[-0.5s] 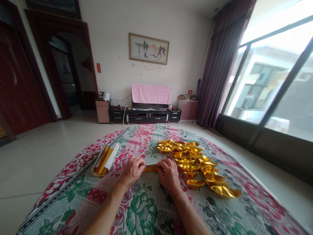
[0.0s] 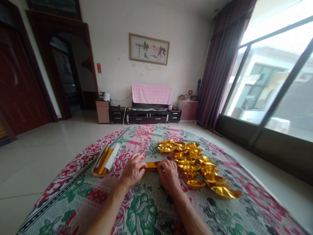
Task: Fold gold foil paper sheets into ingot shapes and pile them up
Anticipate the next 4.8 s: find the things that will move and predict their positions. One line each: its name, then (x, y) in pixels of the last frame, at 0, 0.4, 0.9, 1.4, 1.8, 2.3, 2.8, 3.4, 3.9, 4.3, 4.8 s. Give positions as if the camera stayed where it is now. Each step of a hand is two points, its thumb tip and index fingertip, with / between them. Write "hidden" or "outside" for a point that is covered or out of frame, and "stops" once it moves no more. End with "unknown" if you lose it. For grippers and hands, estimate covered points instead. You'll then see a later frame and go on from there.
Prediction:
left hand: (143, 167)/(147, 167) (144, 168)/(147, 170) (136, 164)/(142, 163) (146, 170)/(146, 175) (146, 168)/(144, 172) (144, 168)/(143, 171) (143, 169)/(141, 172) stops
right hand: (160, 168)/(159, 169) (161, 172)/(157, 172) (160, 175)/(154, 172) (159, 172)/(156, 172) (162, 167)/(160, 172) (161, 167)/(161, 171) (162, 167)/(161, 171) (162, 168)/(161, 171) (162, 168)/(161, 171) (162, 167)/(161, 171) (164, 166)/(163, 172)

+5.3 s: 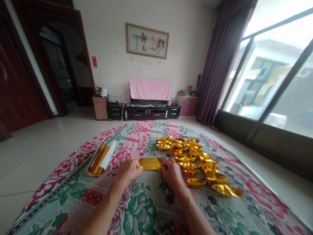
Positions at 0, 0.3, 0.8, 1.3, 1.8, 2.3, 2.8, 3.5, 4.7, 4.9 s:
left hand: (140, 166)/(137, 170) (139, 167)/(138, 171) (139, 167)/(137, 171) (138, 167)/(136, 170) (138, 168)/(136, 169) (138, 168)/(139, 168) (137, 169)/(142, 169) (140, 167)/(145, 168) (147, 175)/(153, 170) (143, 174)/(153, 171)
right hand: (165, 166)/(162, 168) (165, 166)/(162, 168) (165, 166)/(162, 168) (165, 166)/(163, 168) (165, 166)/(162, 168) (165, 165)/(160, 168) (157, 166)/(159, 169) (159, 165)/(160, 168) stops

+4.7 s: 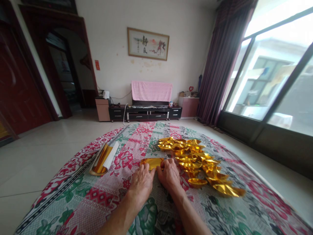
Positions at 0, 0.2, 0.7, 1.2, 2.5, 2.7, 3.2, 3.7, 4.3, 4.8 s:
left hand: (148, 174)/(154, 170) (145, 174)/(154, 171) (134, 174)/(145, 170) (129, 168)/(137, 165) (137, 169)/(142, 167) (137, 169)/(142, 167) (136, 171)/(139, 172) (137, 165)/(140, 165) (144, 157)/(141, 153) (144, 157)/(138, 149)
right hand: (161, 166)/(162, 167) (161, 166)/(162, 168) (161, 166)/(162, 168) (161, 166)/(162, 167) (160, 167)/(161, 166) (160, 167)/(161, 164) (162, 164)/(161, 159) (160, 165)/(158, 166) (159, 161)/(157, 162) (150, 168)/(150, 169)

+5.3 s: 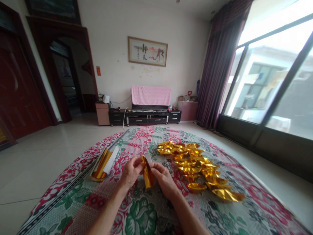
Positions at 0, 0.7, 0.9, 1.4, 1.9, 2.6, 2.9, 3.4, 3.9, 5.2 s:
gold foil paper sheet: (147, 172) (148, 171) (147, 171) (148, 174) (150, 176) (152, 176) (152, 176) (155, 176) (156, 174) (152, 172)
left hand: (145, 164)/(143, 161) (144, 164)/(143, 169) (140, 163)/(138, 169) (141, 166)/(142, 158) (148, 169)/(153, 167) (148, 176)/(152, 171) (148, 177)/(153, 170) (150, 180)/(153, 169) (151, 181)/(155, 169) (149, 179)/(150, 159)
right hand: (151, 169)/(149, 168) (152, 169)/(153, 164) (156, 169)/(156, 164) (157, 170)/(155, 163) (156, 171)/(155, 164) (157, 170)/(155, 163) (158, 170)/(156, 162) (161, 168)/(162, 159) (162, 167)/(163, 159) (157, 173)/(153, 171)

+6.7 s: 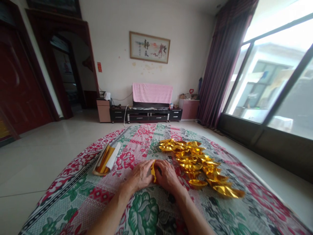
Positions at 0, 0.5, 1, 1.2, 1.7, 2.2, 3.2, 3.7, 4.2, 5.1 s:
gold foil paper sheet: (154, 171) (154, 172) (154, 168) (155, 168) (151, 168) (152, 167) (153, 167) (153, 167) (154, 166) (154, 163)
left hand: (152, 175)/(156, 161) (152, 180)/(155, 175) (151, 179)/(153, 176) (151, 179)/(152, 176) (147, 174)/(150, 172) (147, 176)/(149, 177) (143, 178)/(149, 180) (145, 177)/(148, 179) (147, 176)/(150, 178) (148, 170)/(150, 172)
right hand: (158, 170)/(153, 165) (156, 174)/(152, 166) (155, 171)/(155, 166) (157, 171)/(156, 165) (154, 171)/(154, 169) (154, 175)/(153, 172) (158, 181)/(152, 180) (155, 182)/(151, 182) (156, 180)/(151, 177) (155, 173)/(153, 173)

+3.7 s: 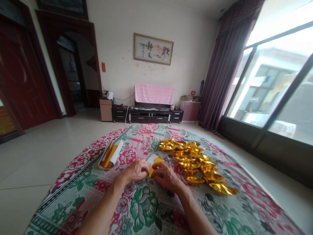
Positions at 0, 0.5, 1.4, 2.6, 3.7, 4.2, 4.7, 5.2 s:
left hand: (146, 172)/(149, 175) (148, 172)/(150, 174) (149, 166)/(150, 168) (146, 168)/(148, 170) (146, 166)/(147, 169) (146, 167)/(147, 167) stops
right hand: (155, 177)/(151, 177) (157, 175)/(151, 172) (156, 169)/(153, 169) (154, 165)/(152, 169) (154, 165)/(154, 167) stops

